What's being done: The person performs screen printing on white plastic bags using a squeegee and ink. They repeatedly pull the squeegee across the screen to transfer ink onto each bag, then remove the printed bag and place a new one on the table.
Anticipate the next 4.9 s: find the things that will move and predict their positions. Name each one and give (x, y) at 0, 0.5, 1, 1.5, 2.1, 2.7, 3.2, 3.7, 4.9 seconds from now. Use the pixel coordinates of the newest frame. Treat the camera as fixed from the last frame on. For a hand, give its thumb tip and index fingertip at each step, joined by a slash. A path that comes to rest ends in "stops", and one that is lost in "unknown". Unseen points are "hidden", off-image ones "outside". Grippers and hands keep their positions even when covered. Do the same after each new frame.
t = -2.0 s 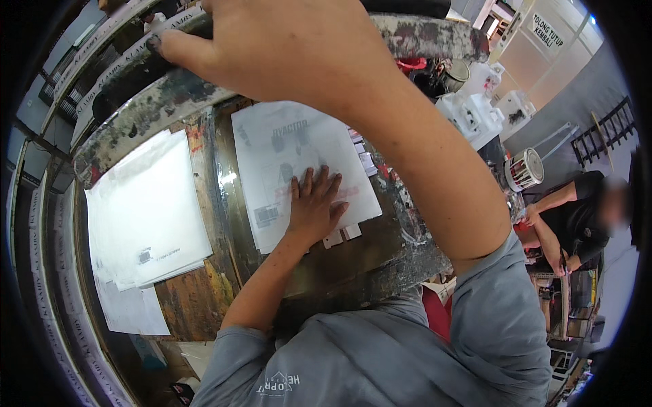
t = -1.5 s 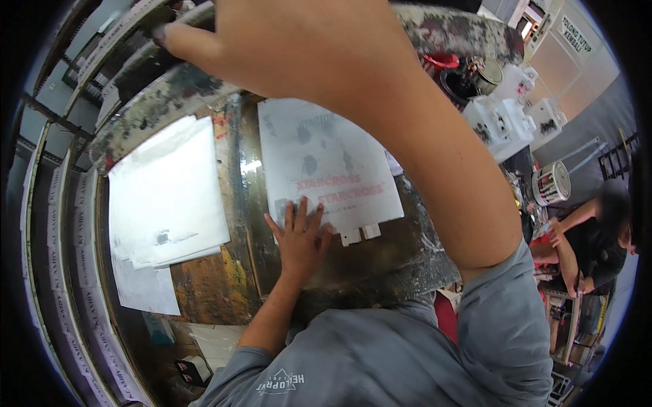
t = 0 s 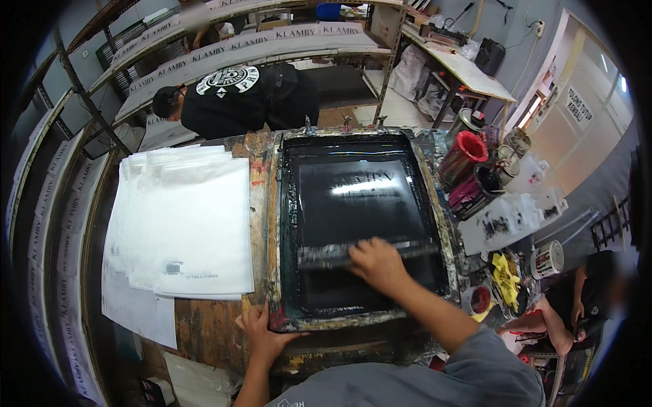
wooden screen printing frame: (359, 229) (350, 221) (359, 229) (362, 183) (354, 117) (388, 174) (380, 199) (366, 191) (401, 168)
black squeegee: (365, 254) (348, 152) (383, 289) (415, 136) (398, 69) (426, 140) (426, 165) (416, 153) hidden
white plastic bag: hidden hidden hidden (352, 270) (346, 226) (169, 231) (141, 259) (141, 259) hidden
white plastic bag: (188, 226) (188, 226) (188, 226) (188, 226) (188, 226) (188, 226) (188, 226) (188, 226) (362, 233)
left hand: (307, 336)/(267, 300) (308, 338)/(265, 300) (308, 317)/(266, 286) (250, 208)/(227, 188) (277, 175)/(274, 177) (130, 264)/(118, 272) (306, 331)/(294, 322) (289, 315)/(279, 304) (332, 293)/(323, 266)
right hand: (352, 269)/(355, 253) (333, 162)/(343, 154) (370, 298)/(382, 284) (393, 138)/(422, 138) (379, 61)/(413, 75) (379, 136)/(413, 136) (377, 161)/(412, 158) (381, 147)/(414, 140) (384, 66)/(422, 114)

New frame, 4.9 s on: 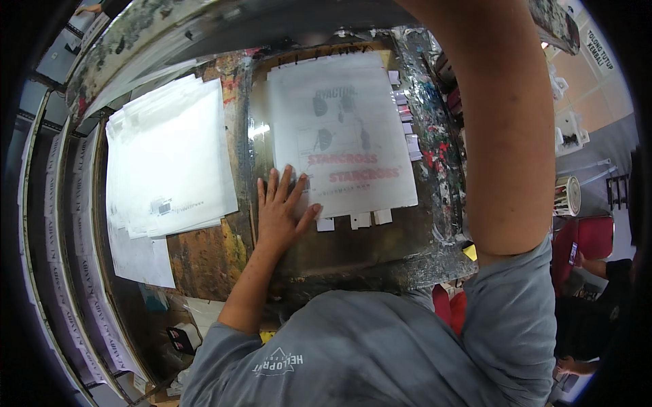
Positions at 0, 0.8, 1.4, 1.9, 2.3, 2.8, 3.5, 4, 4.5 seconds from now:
wooden screen printing frame: (295, 20) (302, 41) (340, 135) (336, 136) (336, 134) (328, 129) outside (263, 19) (275, 56)
black squeegee: hidden outside (357, 214) (328, 80) (326, 61) (356, 208) outside outside outside
white plastic bag: (341, 137) (333, 156) hidden hidden hidden hidden (266, 130) (210, 187) (141, 230)
white plastic bag: (173, 155) (173, 155) (173, 155) (173, 155) (173, 155) (173, 155) (173, 155) (173, 155) (216, 149)
left hand: (314, 208)/(302, 177) (311, 194)/(287, 162) (288, 245)/(249, 223) (291, 263)/(255, 239) (294, 263)/(248, 229) (269, 242)/(226, 208) (274, 74)/(270, 64) (206, 126)/(207, 128) (119, 251)/(118, 254)
right hand: outside outside (338, 230)/(344, 212) (310, 94)/(320, 82) (310, 74)/(322, 63) (338, 221)/(352, 201) outside outside (257, 0)/outside

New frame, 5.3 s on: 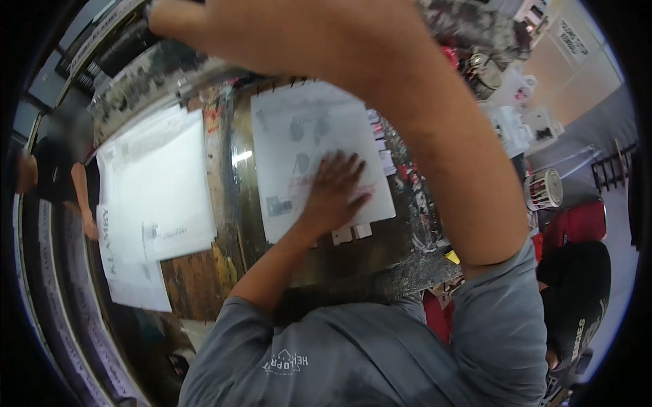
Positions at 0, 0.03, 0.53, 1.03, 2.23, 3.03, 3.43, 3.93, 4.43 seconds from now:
wooden screen printing frame: (265, 56) (264, 58) (262, 66) (290, 139) (307, 141) (275, 135) (281, 135) (302, 121) (298, 133)
black squeegee: (275, 10) (275, 10) (278, 11) (328, 174) (312, 116) (323, 171) (322, 170) (316, 162) (319, 156)
white plastic bag: (318, 161) (320, 155) (318, 156) (310, 229) stops
left hand: (361, 196)/(357, 166) (353, 194)/(348, 165) (300, 223)/(286, 195) (232, 239)/(194, 197) (274, 265)/(233, 237) (175, 227)/(186, 203) (142, 90)/(115, 76) (99, 66)/(91, 44) (81, 67)/(74, 46)
right hand: (200, 14)/(277, 13) (206, 14)/(275, 10) (200, 7)/(281, 31) (301, 198)/(305, 143) (296, 129)/(304, 117) (284, 190)/(313, 172) (281, 198)/(306, 179) (260, 199)/(295, 176) (264, 186)/(297, 163)

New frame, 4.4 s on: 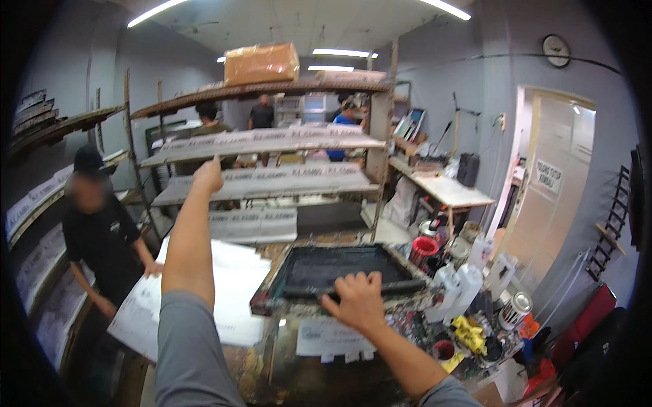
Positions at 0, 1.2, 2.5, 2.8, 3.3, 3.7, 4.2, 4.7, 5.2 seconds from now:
wooden screen printing frame: (344, 277) (333, 258) (338, 257) (338, 261) (336, 256) (328, 240) (330, 240) (336, 253) (347, 238)
black squeegee: (351, 289) (349, 239) (352, 245) (353, 248) (352, 245) (349, 219) (349, 220) (349, 234) (351, 217)
white plastic bag: (334, 339) (334, 339) (223, 310) (205, 311) (199, 309) (199, 309) (199, 309) (199, 309) hidden
white plastic bag: (234, 290) (234, 290) (234, 290) (234, 290) (234, 290) (234, 290) (227, 291) (290, 309) (345, 306)
left hand: (215, 177)/(214, 156) (278, 294)/(277, 295) (160, 318)/(161, 321) (144, 317)/(137, 318) (284, 337)/(282, 325) (264, 326)/(259, 314) (264, 334)/(260, 320) (314, 336)/(313, 322) (373, 344)/(372, 326)
right hand: (322, 298)/(340, 292) (326, 236)/(347, 239) (326, 244)/(347, 245) (326, 248)/(346, 247) (327, 244)/(347, 244) (328, 219)/(348, 222) (326, 217)/(346, 223) (319, 228)/(343, 231) (322, 214)/(344, 224)

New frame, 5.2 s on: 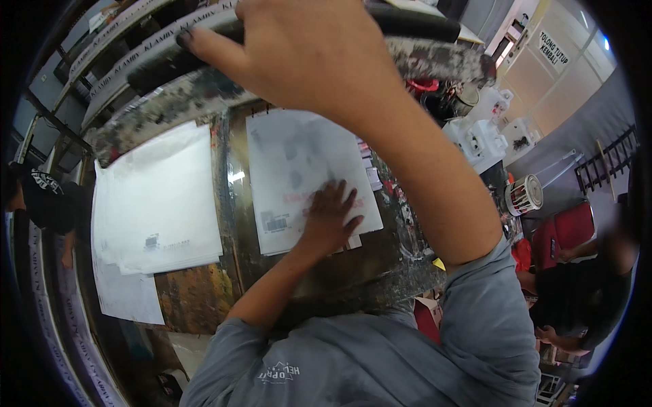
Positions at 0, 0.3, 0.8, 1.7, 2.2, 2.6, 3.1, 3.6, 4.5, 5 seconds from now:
wooden screen printing frame: (285, 76) (272, 82) (260, 99) (305, 172) (304, 173) (304, 169) (295, 168) (257, 101) (247, 98) (252, 91)
black squeegee: (290, 25) (288, 32) (285, 44) (330, 242) (299, 120) (297, 106) (331, 228) (286, 43) (280, 42) (289, 35)
white plastic bag: (311, 181) (310, 176) (304, 182) hidden hidden hidden hidden (263, 198) (198, 222) (136, 262)
white plastic bag: (163, 201) (163, 201) (163, 201) (163, 201) (163, 201) (163, 201) (163, 201) (163, 201) (171, 199) (176, 197)
left hand: (358, 221)/(353, 193) (323, 269)/(302, 226) (327, 263)/(306, 217) (270, 276)/(232, 254) (276, 294)/(237, 268) (276, 293)/(233, 265) (261, 265)/(219, 244) (218, 141)/(223, 140) (135, 250)/(141, 254) (206, 218)/(203, 198)
right hand: (206, 37)/(275, 45) (202, 35)/(288, 53) (219, 44)/(292, 53) (318, 259)/(321, 240) (283, 132)/(291, 122) (283, 119)/(291, 109) (313, 246)/(322, 226) (247, 52)/(295, 51) (232, 51)/(290, 43) (231, 47)/(280, 32)

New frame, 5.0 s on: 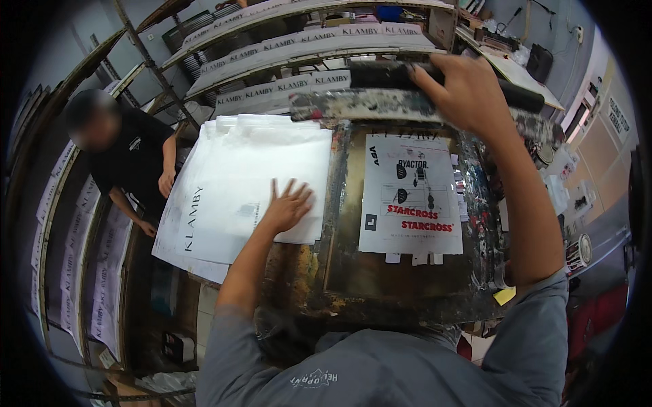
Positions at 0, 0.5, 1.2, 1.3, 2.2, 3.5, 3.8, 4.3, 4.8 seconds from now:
wooden screen printing frame: (418, 108) (450, 100) (431, 112) (432, 113) (410, 192) (425, 150) (413, 137) (428, 137) (436, 151)
black squeegee: (448, 79) (457, 75) (448, 87) (449, 85) (417, 192) (449, 172) (453, 149) stops
white plastic bag: (290, 178) (412, 199) (416, 195) (419, 194) hidden (411, 226) stops
left hand: (308, 207)/(309, 190) (445, 235)/(444, 207) (381, 245)/(372, 217) (377, 234)/(363, 202) (350, 288)/(323, 249) (343, 198)/(308, 175) (283, 182)/(293, 161) (296, 110)/(277, 99) (248, 36)/(242, 16)
right hand: (415, 74)/(439, 75) (416, 52)/(452, 82) (406, 62)/(439, 78) (402, 64)/(432, 70) (404, 203)/(407, 191) (421, 184)/(437, 168) (423, 161)/(442, 151) (411, 160)/(437, 152) (406, 154)/(430, 144)

